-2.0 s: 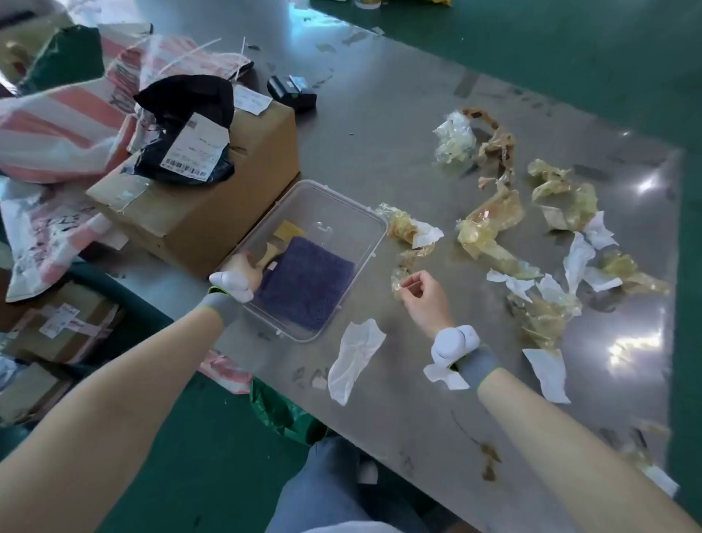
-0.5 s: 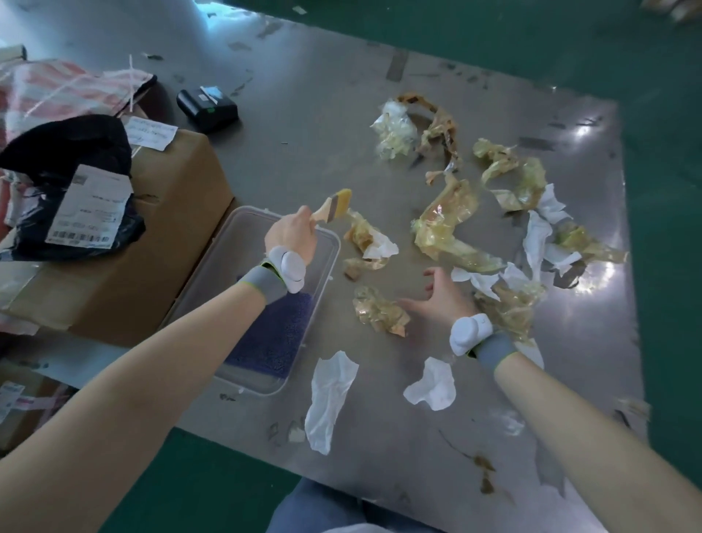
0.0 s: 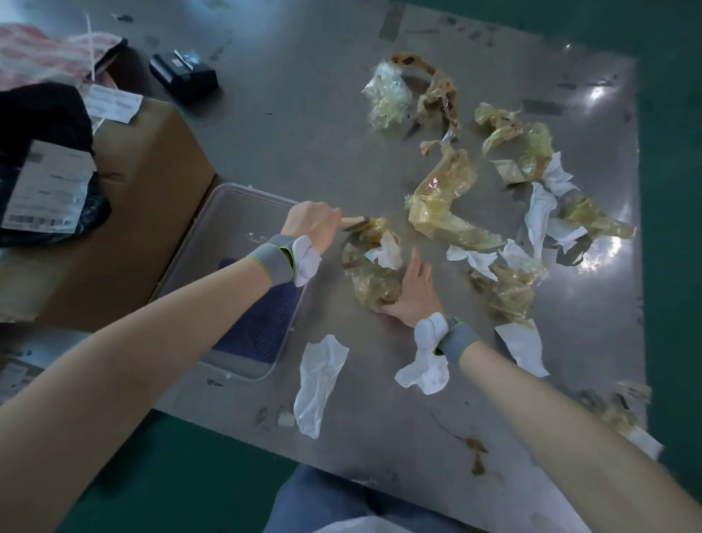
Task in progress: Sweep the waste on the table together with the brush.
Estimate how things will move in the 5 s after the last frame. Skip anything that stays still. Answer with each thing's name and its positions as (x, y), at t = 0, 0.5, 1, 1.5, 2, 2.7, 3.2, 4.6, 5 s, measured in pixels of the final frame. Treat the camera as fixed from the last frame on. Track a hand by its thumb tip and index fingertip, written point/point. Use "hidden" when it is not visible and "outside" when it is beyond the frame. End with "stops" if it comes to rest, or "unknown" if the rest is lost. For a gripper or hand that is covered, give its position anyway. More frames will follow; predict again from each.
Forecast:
wooden paintbrush with yellow bristles: (353, 224) (359, 281) (343, 292) (306, 337) (311, 402) (410, 401) (415, 394) (463, 419) (535, 425)
small wad of tape and white paper: (374, 264) (378, 305) (371, 304) (395, 311) (455, 347) (437, 375) (427, 360) (486, 387) (568, 394)
left hand: (317, 220)/(323, 221) (322, 287)/(329, 281) (316, 296)/(317, 301) (279, 344)/(273, 355) (288, 411)/(287, 416) (383, 404)/(384, 426) (385, 394)/(384, 414) (437, 418)/(435, 433) (504, 417)/(504, 437)
right hand: (371, 306)/(417, 249) (388, 317)/(399, 261) (391, 317)/(391, 293) (426, 329)/(414, 281) (493, 368)/(479, 315) (422, 429)/(438, 350) (408, 393)/(427, 358) (467, 417)/(486, 408) (551, 412)/(564, 403)

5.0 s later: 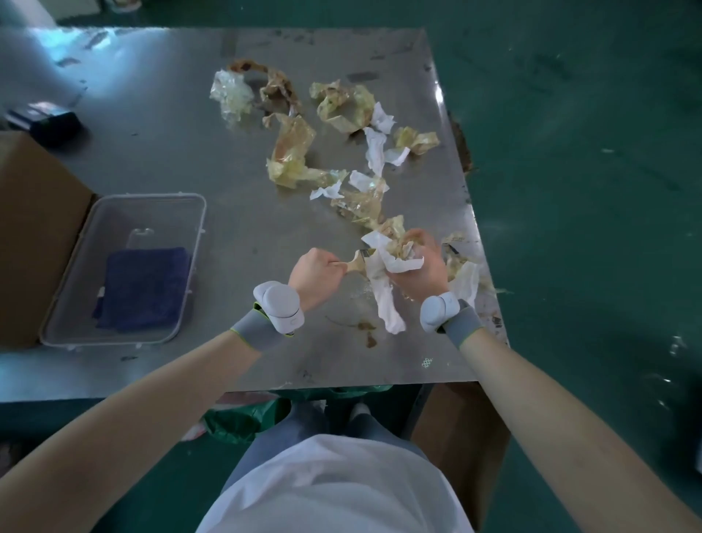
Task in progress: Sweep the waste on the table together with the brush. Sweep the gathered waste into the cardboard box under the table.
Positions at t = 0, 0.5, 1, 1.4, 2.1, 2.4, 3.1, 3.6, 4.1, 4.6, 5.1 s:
wooden paintbrush with yellow bristles: (356, 264) (365, 246) (359, 232) (382, 244) (364, 234) (358, 224) (373, 233) (369, 230) (414, 270) (492, 426) (498, 459)
small wad of tape and white paper: (395, 248) (477, 239) (463, 252) (444, 241) (399, 237) (402, 235) (391, 232) (394, 229) (449, 267) (518, 458) (504, 482)
left hand: (338, 269)/(337, 279) (338, 252)/(333, 257) (345, 236)/(340, 246) (363, 240)/(360, 251) (338, 234)/(336, 246) (344, 227)/(341, 234) (358, 232)/(360, 242) (347, 232)/(347, 244) (391, 274)/(391, 283) (473, 415)/(465, 419) (480, 450)/(474, 457)
right hand: (384, 263)/(396, 256) (464, 248)/(472, 249) (443, 263)/(480, 247) (436, 251)/(450, 241) (391, 258)/(408, 244) (396, 258)/(410, 239) (395, 257)/(392, 223) (394, 242)/(408, 243) (441, 279)/(450, 289) (496, 447)/(497, 458) (491, 474)/(479, 474)

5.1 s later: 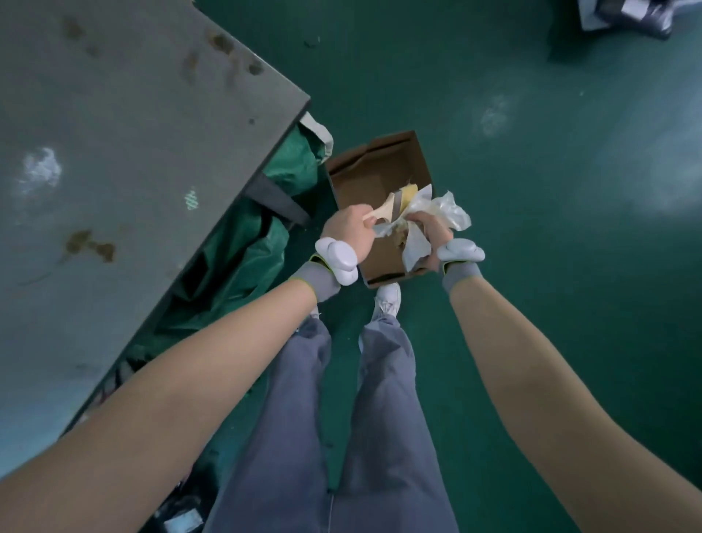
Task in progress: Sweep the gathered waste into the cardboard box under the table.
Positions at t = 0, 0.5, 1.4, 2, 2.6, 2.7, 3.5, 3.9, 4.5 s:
wooden paintbrush with yellow bristles: (392, 206) (384, 204) (397, 215) (389, 210) (379, 206) (375, 209) (359, 235) (314, 261) outside
small wad of tape and white paper: (426, 214) (410, 211) (399, 204) (405, 215) (397, 212) (395, 213) (383, 220) stops
left hand: (370, 216)/(372, 227) (368, 218)/(365, 222) (374, 222)/(377, 222) (371, 219)/(370, 225) (359, 220)/(361, 227) (357, 222)/(358, 229) (339, 256)/(340, 266) (292, 297)/(292, 304) outside/(11, 414)
right hand: (410, 220)/(406, 228) (405, 208)/(403, 218) (418, 195)/(408, 206) (422, 208)/(411, 216) (408, 218)/(409, 233) (413, 209)/(404, 224) (429, 238)/(424, 241) (395, 240)/(389, 238) (142, 213)/(127, 216)

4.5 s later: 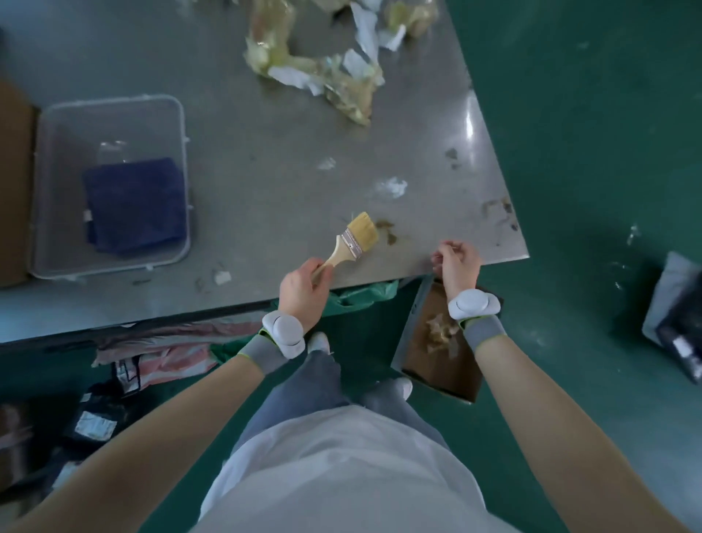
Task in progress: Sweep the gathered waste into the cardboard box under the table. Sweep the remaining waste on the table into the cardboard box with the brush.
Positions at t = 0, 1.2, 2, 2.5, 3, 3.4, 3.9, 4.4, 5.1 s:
wooden paintbrush with yellow bristles: (351, 242) (219, 29) (279, 55) (288, 62) (259, 40) outside outside (331, 7) (321, 5)
large wad of yellowish tape and paper: (274, 42) (303, 12) (317, 30) (306, 46) outside outside outside outside outside
left hand: (326, 265)/(325, 274) (205, 51)/(207, 65) (260, 63)/(262, 72) (268, 67)/(268, 81) (235, 56)/(243, 67) outside/(270, 7) outside (314, 9)/(320, 15) (303, 9)/(312, 16)
right hand: (445, 247)/(441, 244) (336, 83)/(364, 41) (316, 103)/(342, 37) (312, 107)/(313, 55) (316, 52)/(327, 36) outside (382, 16)/outside (349, 41)/outside (354, 21)/(361, 11)

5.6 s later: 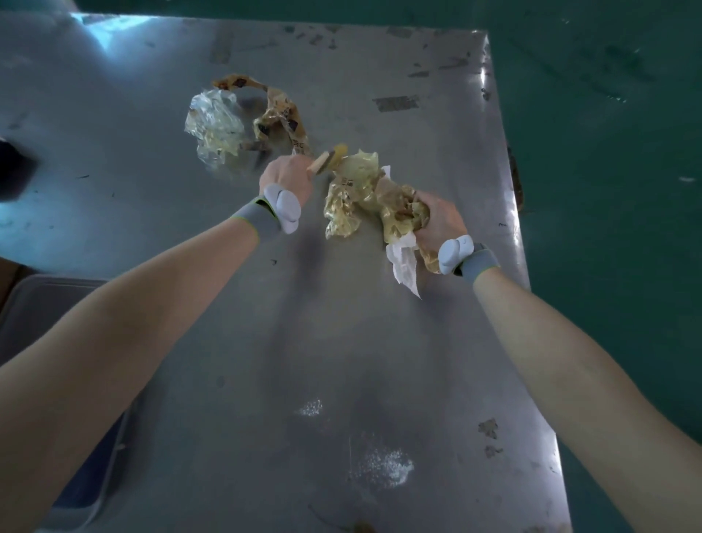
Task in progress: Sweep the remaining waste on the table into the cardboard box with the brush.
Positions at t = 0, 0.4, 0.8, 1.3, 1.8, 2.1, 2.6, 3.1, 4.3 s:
wooden paintbrush with yellow bristles: (324, 162) (350, 208) (345, 207) (336, 206) (309, 224) (314, 245) (364, 372) outside outside
large wad of yellowish tape and paper: (382, 201) (376, 213) (364, 213) (356, 217) (362, 233) (374, 260) (420, 423) outside outside
left hand: (300, 171)/(305, 175) (327, 213)/(335, 218) (325, 213)/(336, 219) (317, 215)/(325, 222) (284, 242)/(294, 245) (287, 264)/(297, 270) (327, 389)/(344, 380) outside outside
right hand: (404, 225)/(405, 213) (387, 229)/(402, 184) (368, 242)/(379, 174) (354, 229)/(374, 203) (360, 240)/(379, 223) (375, 262)/(396, 238) (423, 391)/(457, 358) outside outside

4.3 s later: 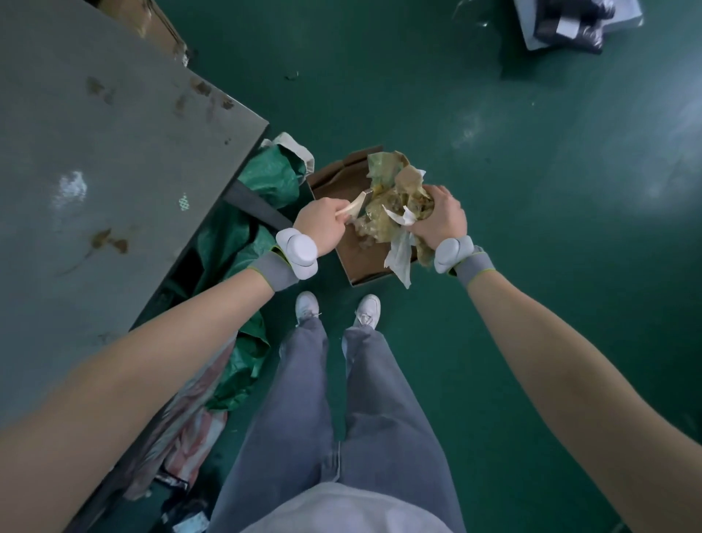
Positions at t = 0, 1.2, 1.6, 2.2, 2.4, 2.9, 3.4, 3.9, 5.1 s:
wooden paintbrush with yellow bristles: (355, 206) (352, 210) (359, 217) (362, 220) (359, 220) (357, 211) (349, 213) (342, 217) (72, 259)
large wad of yellowish tape and paper: (397, 203) hidden hidden (388, 229) (384, 227) (378, 229) (373, 213) stops
left hand: (342, 215)/(349, 221) (339, 219)/(337, 229) (340, 218)/(342, 218) (345, 218)/(346, 220) (346, 218)/(346, 223) (348, 213)/(345, 222) (337, 217)/(336, 227) (328, 224)/(329, 237) (65, 298)/(90, 321)

